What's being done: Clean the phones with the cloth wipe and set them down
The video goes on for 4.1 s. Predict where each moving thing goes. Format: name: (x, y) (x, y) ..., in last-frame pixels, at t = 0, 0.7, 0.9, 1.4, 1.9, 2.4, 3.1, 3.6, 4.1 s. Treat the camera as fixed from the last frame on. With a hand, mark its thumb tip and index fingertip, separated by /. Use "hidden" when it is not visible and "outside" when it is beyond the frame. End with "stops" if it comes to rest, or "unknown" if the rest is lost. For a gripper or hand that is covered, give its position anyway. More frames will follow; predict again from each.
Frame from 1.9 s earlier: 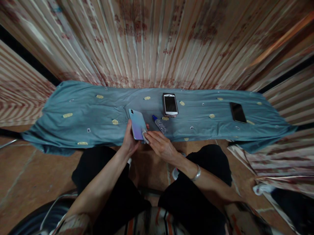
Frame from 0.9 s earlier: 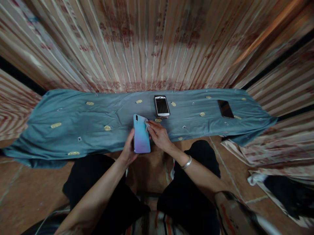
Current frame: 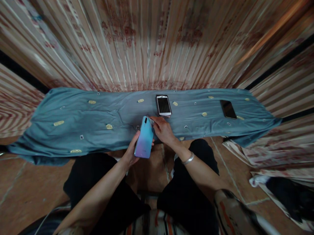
small white cloth wipe: (151, 121) (146, 119) (144, 122) (143, 125) (142, 125) (137, 132) (143, 125) (148, 120) (146, 123)
left hand: (140, 131)/(151, 136) (138, 130)/(149, 132) (137, 130)/(146, 129) (138, 129)/(145, 127) (137, 129)/(145, 127) (134, 131)/(142, 126) (136, 130)/(144, 126) (136, 130)/(148, 130) (135, 128)/(144, 126)
right hand: (154, 123)/(146, 117) (151, 127)/(142, 120) (149, 129)/(141, 123) (148, 131)/(139, 125) (148, 133)/(138, 126) (144, 138)/(134, 132) (148, 131)/(141, 125) (152, 126)/(145, 119) (150, 130)/(142, 123)

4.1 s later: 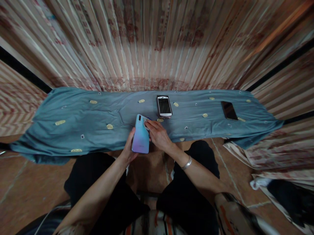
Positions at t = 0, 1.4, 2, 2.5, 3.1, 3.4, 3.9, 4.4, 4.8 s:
blue-purple gradient smartphone: (141, 134) (140, 135) (141, 136) (139, 134) (138, 132) (137, 131) (139, 133) (143, 136) (146, 140)
small white cloth wipe: (146, 123) (138, 133) (138, 131) (135, 135) (133, 144) (133, 143) (141, 132) (145, 125) (148, 121)
left hand: (135, 128)/(145, 127) (135, 130)/(142, 128) (136, 130)/(142, 128) (134, 130)/(139, 130) (132, 127)/(140, 136) (130, 127)/(142, 131) (135, 127)/(141, 127) (139, 130)/(146, 130) (145, 133)/(151, 137)
right hand: (150, 130)/(143, 123) (143, 137)/(136, 130) (144, 136)/(135, 130) (141, 140)/(133, 134) (139, 147)/(128, 140) (140, 147)/(129, 140) (146, 136)/(137, 129) (149, 130)/(142, 124) (152, 128)/(145, 120)

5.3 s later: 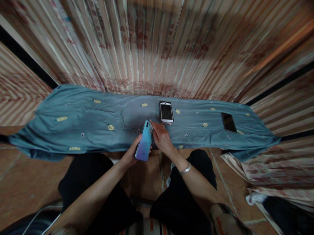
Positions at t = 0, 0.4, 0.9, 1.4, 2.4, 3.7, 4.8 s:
blue-purple gradient smartphone: (144, 141) (142, 139) (144, 141) (146, 143) (141, 134) (138, 131) (132, 128)
small white cloth wipe: (151, 125) (149, 125) (148, 126) (151, 124) (145, 134) (145, 136) (141, 146)
left hand: (141, 136)/(149, 138) (137, 133)/(146, 133) (141, 134)/(148, 136) (143, 136)/(150, 139) (136, 128)/(143, 129) (136, 127)/(141, 130) (133, 126)/(135, 130)
right hand: (154, 130)/(149, 121) (153, 133)/(146, 126) (152, 134)/(146, 125) (155, 132)/(148, 122) (149, 139)/(141, 132) (149, 139)/(141, 134) (143, 145)/(137, 136)

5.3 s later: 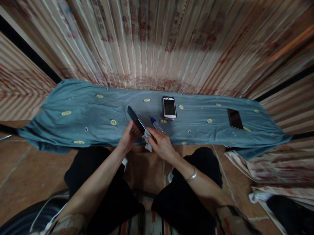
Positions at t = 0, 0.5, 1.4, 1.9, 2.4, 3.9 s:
blue-purple gradient smartphone: (137, 121) (139, 120) (144, 126) (148, 130) (148, 132) (148, 139)
small white cloth wipe: (148, 140) (149, 139) (152, 134) (158, 128) (157, 123) (149, 123)
left hand: (133, 119)/(139, 122) (132, 120)/(135, 121) (140, 124)/(143, 124) (145, 128)/(148, 127) (144, 129)/(147, 127) (147, 133)/(150, 132)
right hand: (149, 137)/(143, 128) (150, 134)/(146, 129) (153, 129)/(151, 126) (159, 123)/(157, 119) (161, 125)/(154, 119) (150, 127)/(146, 123)

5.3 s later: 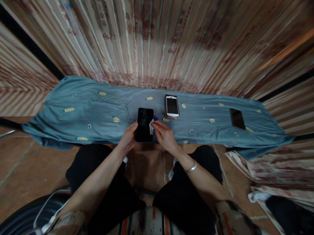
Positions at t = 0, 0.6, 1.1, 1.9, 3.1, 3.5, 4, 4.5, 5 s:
blue-purple gradient smartphone: (145, 125) (143, 123) (145, 124) (149, 132) (142, 126) (148, 128) (147, 133) (146, 130) (143, 126)
small white cloth wipe: (152, 127) (146, 135) (137, 137) (144, 121) (140, 131) (140, 129) (147, 121) (152, 121) (145, 132)
left hand: (142, 122)/(143, 122) (139, 121)/(139, 121) (134, 118)/(144, 121) (139, 123)/(150, 122) (131, 119)/(142, 121) (137, 121)/(145, 122) (140, 123)/(149, 125) (138, 121)/(147, 123) (133, 119)/(144, 120)
right hand: (156, 129)/(149, 124) (149, 138)/(143, 135) (140, 141)/(134, 138) (146, 124)/(143, 120) (144, 135)/(137, 130) (146, 133)/(138, 128) (152, 124)/(146, 119) (155, 124)/(149, 118) (150, 136)/(143, 129)

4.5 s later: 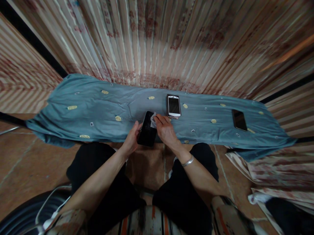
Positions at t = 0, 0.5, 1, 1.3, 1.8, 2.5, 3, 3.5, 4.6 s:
small white cloth wipe: (154, 120) (146, 131) (142, 138) (141, 137) (144, 131) (145, 128) (148, 124) (156, 120) (145, 133)
left hand: (139, 120)/(149, 122) (135, 117)/(145, 119) (134, 118)/(146, 119) (135, 120)/(147, 120) (141, 121)/(149, 125) (142, 121)/(150, 121) (146, 123)/(151, 126) (145, 122)/(153, 126) (133, 115)/(144, 118)
right hand: (157, 123)/(151, 118) (151, 135)/(144, 128) (147, 141)/(139, 136) (146, 142)/(139, 137) (150, 135)/(142, 129) (150, 133)/(143, 126) (154, 129)/(147, 123) (160, 123)/(154, 117) (150, 137)/(142, 130)

